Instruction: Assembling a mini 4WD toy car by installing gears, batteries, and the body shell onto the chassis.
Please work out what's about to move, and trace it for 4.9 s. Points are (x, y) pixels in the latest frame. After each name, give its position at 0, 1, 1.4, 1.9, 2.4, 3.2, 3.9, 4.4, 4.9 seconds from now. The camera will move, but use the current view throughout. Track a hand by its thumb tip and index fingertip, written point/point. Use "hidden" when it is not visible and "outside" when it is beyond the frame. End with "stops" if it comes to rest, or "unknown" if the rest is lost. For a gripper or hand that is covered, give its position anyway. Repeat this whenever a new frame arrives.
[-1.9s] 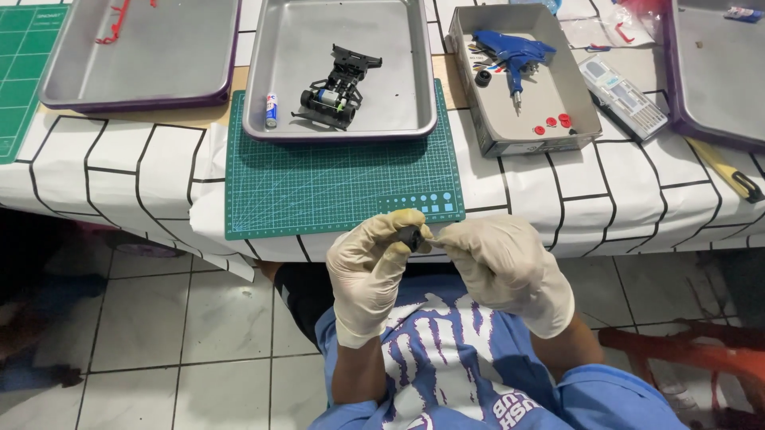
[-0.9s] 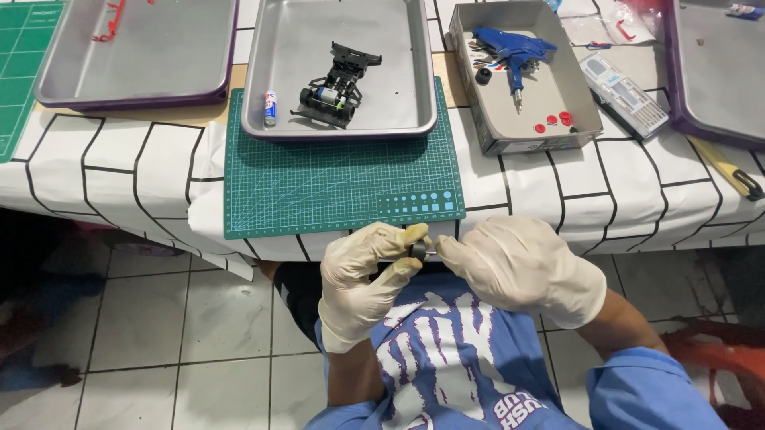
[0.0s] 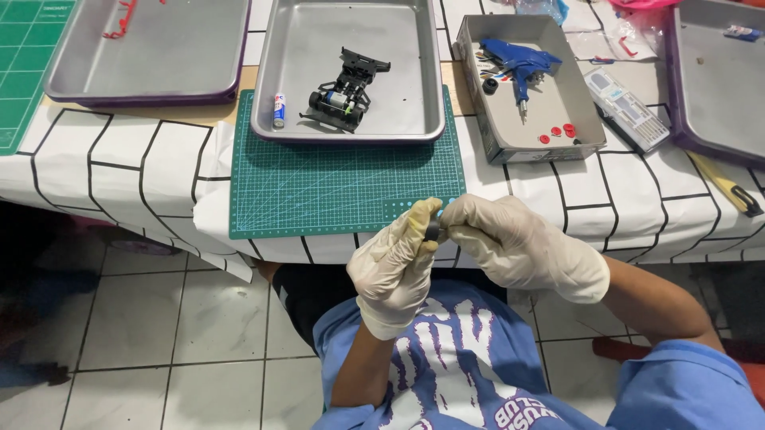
black toy car chassis: (347, 91) (351, 92) (346, 69) (413, 152) (462, 278) (463, 278) (451, 269) (445, 256) (447, 315)
small black wheel: (434, 229) (552, 214) (541, 203) (555, 213) (551, 246) (520, 250) (484, 241) (460, 219) (433, 254)
thin metal axle: hidden (538, 173) (528, 166) (517, 208) (507, 249) (500, 251) hidden hidden hidden
left hand: (435, 237)/(426, 212) (369, 94)/(333, 87) (369, 80)/(329, 66) (433, 160)/(433, 153) (456, 277)/(464, 276) (453, 278)/(456, 291) (448, 283)/(444, 289) (446, 301)/(451, 257) (418, 303)/(408, 299)
right hand: (456, 221)/(441, 226) (545, 212)/(544, 198) (519, 203)/(536, 190) (551, 215)/(558, 193) (542, 249)/(553, 226) (506, 257)/(525, 229) (482, 254)/(495, 240) (451, 259)/(462, 207) (461, 294)/(441, 288)

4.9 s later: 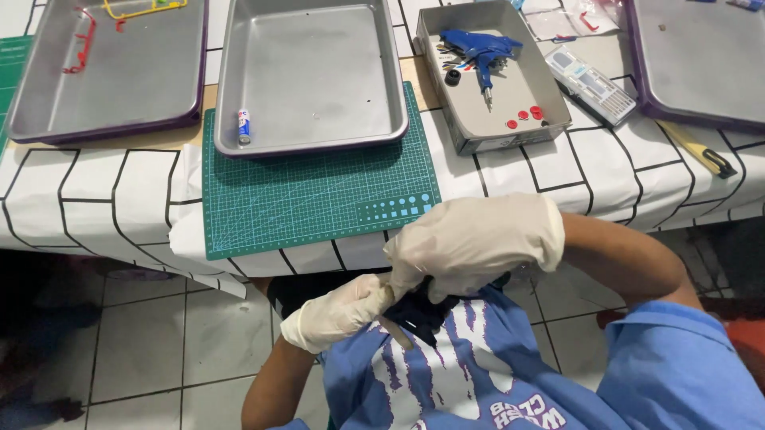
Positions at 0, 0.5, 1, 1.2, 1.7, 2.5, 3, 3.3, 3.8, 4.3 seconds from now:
black toy car chassis: (418, 313) (405, 249) (355, 270) (361, 272) (367, 296) (373, 315) (383, 311) (380, 309) (378, 290) (367, 286)
small black wheel: (402, 254) (376, 295) (391, 313) (404, 308) (413, 323) (422, 341) (428, 339) (427, 339) (416, 308) (410, 315)
small black wheel: (452, 78) (452, 78) (452, 100) (452, 112) (453, 147) (421, 254) (424, 257) (424, 258) (411, 241) (405, 250)
left hand: (394, 303)/(386, 301) (379, 291)/(415, 256) (353, 303)/(361, 259) (330, 292)/(357, 286) (344, 303)/(369, 300) (356, 317)/(379, 319) (357, 324)/(381, 328) (372, 322)/(398, 327) (373, 317)/(399, 324) (395, 296)/(356, 294)
right hand: (430, 291)/(411, 287) (429, 59)/(421, 64) (456, 83)/(452, 89) (459, 85)/(450, 91) (463, 147)/(458, 128) (417, 261)/(415, 244) (431, 266)/(425, 251) (431, 266)/(425, 253) (411, 321)/(403, 229) (401, 318)/(396, 236)

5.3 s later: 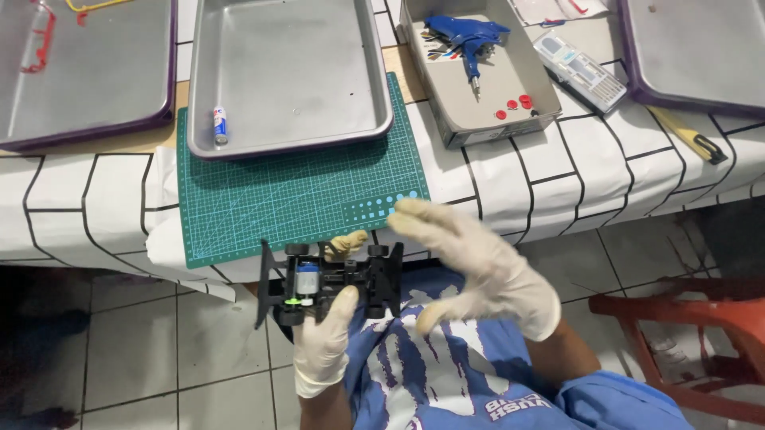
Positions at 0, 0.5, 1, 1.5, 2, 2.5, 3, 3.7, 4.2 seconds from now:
black toy car chassis: (332, 282) (367, 271) (372, 288) (391, 304) (389, 302) (378, 301) (394, 325) (407, 337) (379, 292)
small black wheel: (375, 312) (389, 314) (365, 335) (380, 348) (377, 347) hidden hidden hidden hidden
small black wheel: (378, 251) (412, 263) (414, 306) (431, 327) (430, 326) (416, 331) hidden hidden (423, 319)
blue car body shell: (466, 31) (465, 30) (492, 17) (371, 295) (385, 303) (375, 322) (396, 341) (412, 343) (384, 296)
left hand: (352, 284)/(323, 255) (353, 299)/(355, 280) (305, 271)/(399, 248) (340, 290)/(347, 278) (384, 288)/(388, 276) (398, 325)/(421, 312) (415, 367)/(419, 310) (434, 385)/(416, 298) (384, 298)/(384, 263)
right hand: (407, 243)/(396, 208) (490, 40)/(489, 18) outside (392, 258)/(379, 235) (388, 261)/(363, 252) (417, 299)/(403, 240) (413, 342)/(396, 293) (417, 358)/(396, 308) (515, 110)/(510, 99)

